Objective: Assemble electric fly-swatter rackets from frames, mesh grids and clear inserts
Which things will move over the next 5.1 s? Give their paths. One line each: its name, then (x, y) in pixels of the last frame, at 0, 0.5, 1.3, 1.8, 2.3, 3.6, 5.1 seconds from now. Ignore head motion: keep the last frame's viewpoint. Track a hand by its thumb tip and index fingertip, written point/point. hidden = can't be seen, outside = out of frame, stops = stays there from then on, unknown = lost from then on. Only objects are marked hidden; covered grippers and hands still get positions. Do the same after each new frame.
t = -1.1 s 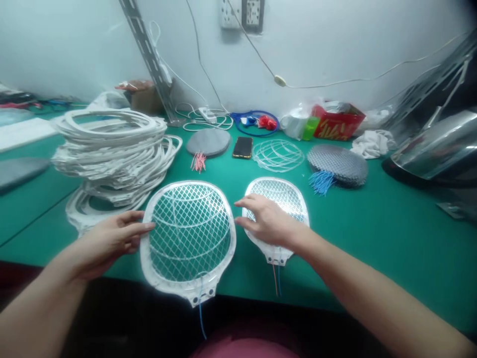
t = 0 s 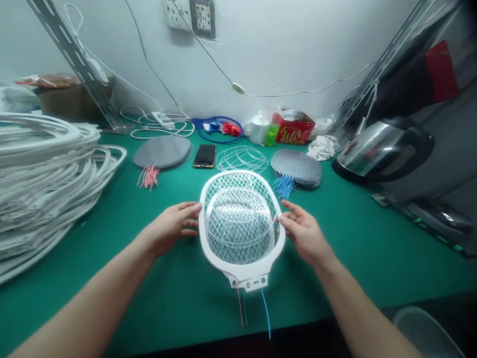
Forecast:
left hand: (208, 206)/(207, 207) (215, 212)/(213, 205) (218, 220)/(214, 207) (216, 225)/(211, 214) (216, 223)/(209, 215) (217, 211)/(210, 207) (213, 207)/(209, 208)
right hand: (279, 215)/(280, 202) (273, 228)/(274, 219) (272, 233)/(272, 225) (271, 234)/(272, 226) (271, 233)/(274, 227) (269, 213)/(269, 212) (265, 209)/(266, 209)

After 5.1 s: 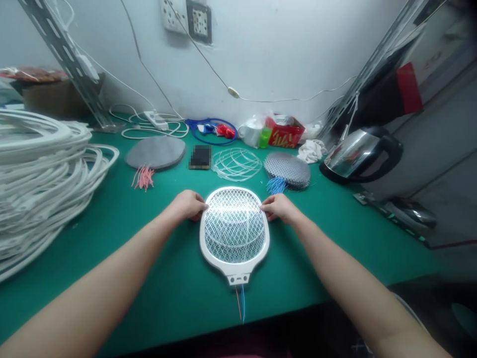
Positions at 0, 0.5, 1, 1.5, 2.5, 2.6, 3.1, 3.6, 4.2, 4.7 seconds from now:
white racket frame half with mesh and blue wire: (234, 230) (234, 228) (234, 227) (233, 230) (233, 232) (232, 232) (232, 226) (231, 234) (190, 237) (195, 229)
white racket frame half with layered mesh and red and blue wires: (234, 233) (234, 233) (234, 233) (234, 233) (234, 233) (234, 233) (234, 233) (231, 236) (185, 244) (193, 235)
left hand: (211, 207)/(206, 208) (210, 206)/(205, 204) (211, 200)/(209, 199) (216, 198)/(211, 198) (227, 213)/(227, 199) (228, 221)/(226, 206) (218, 235)/(222, 218) (209, 231)/(203, 213) (175, 245)/(179, 220) (153, 234)/(162, 218)
right hand: (260, 208)/(261, 208) (259, 208)/(260, 206) (262, 204)/(261, 207) (254, 200)/(255, 200) (239, 216)/(240, 203) (240, 222)/(241, 209) (221, 249)/(218, 229) (260, 223)/(258, 227) (207, 240)/(201, 212) (237, 237)/(230, 207)

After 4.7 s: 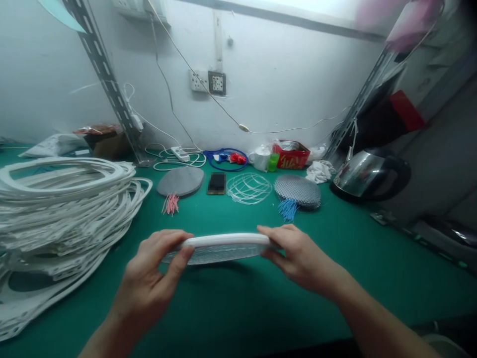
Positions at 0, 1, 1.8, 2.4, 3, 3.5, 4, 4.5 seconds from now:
white racket frame half with mesh and blue wire: (224, 248) (228, 256) (226, 244) (231, 228) (226, 257) (229, 251) (229, 252) (219, 253)
white racket frame half with layered mesh and red and blue wires: (224, 253) (232, 259) (230, 246) (235, 231) (225, 260) (229, 255) (230, 257) (223, 256)
left hand: (195, 251)/(199, 239) (223, 267)/(229, 252) (216, 261)/(221, 234) (187, 256)/(201, 224) (233, 262)/(230, 267) (219, 265)/(227, 242) (214, 266)/(220, 244) (183, 286)/(190, 265)
right hand: (258, 255)/(250, 229) (228, 263)/(225, 248) (252, 242)/(243, 233) (291, 215)/(280, 196) (243, 258)/(231, 251) (247, 250)/(237, 231) (256, 244)/(249, 235) (252, 235)/(243, 225)

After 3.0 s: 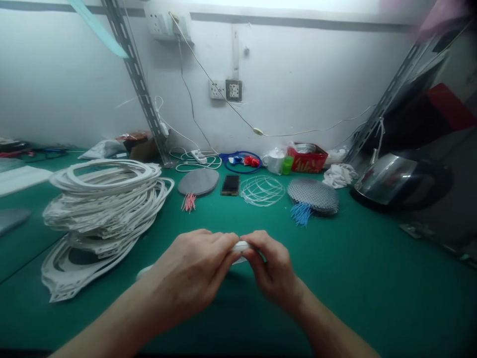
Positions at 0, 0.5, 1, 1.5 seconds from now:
left hand: (239, 256)/(236, 260) (227, 257)/(235, 238) (223, 257)/(229, 239) (195, 272)/(202, 255)
right hand: (248, 253)/(238, 246) (253, 246)/(244, 228) (262, 242)/(255, 233) (258, 233)/(250, 223)

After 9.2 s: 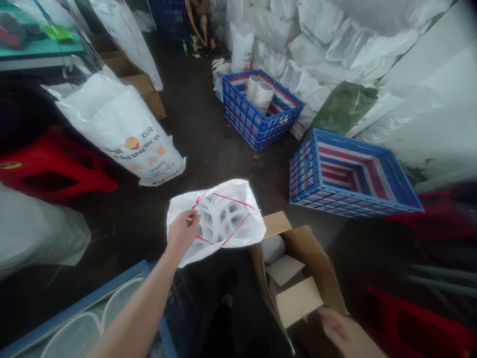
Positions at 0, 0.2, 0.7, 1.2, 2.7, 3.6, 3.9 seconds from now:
white woven sack of plastic parts with red string: (216, 220) (216, 221) (210, 223) (206, 223) stops
right hand: (315, 310)/(313, 297) (258, 244)/(251, 246) (199, 205)/(198, 204) (203, 208)/(199, 209) (198, 213)/(201, 214) (201, 209)/(201, 209) (202, 214)/(201, 208)

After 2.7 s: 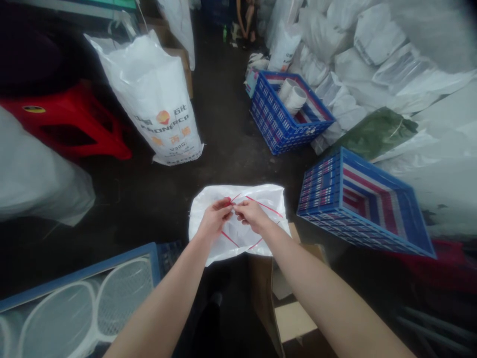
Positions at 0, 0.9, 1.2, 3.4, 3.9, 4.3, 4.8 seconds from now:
white woven sack of plastic parts with red string: (238, 223) (240, 223) (240, 224) outside outside outside outside
left hand: (234, 208)/(230, 202) (235, 207)/(236, 207) (235, 209)/(236, 211) outside outside outside outside
right hand: (234, 208)/(237, 210) (238, 204)/(238, 204) (237, 209)/(236, 203) outside outside outside outside

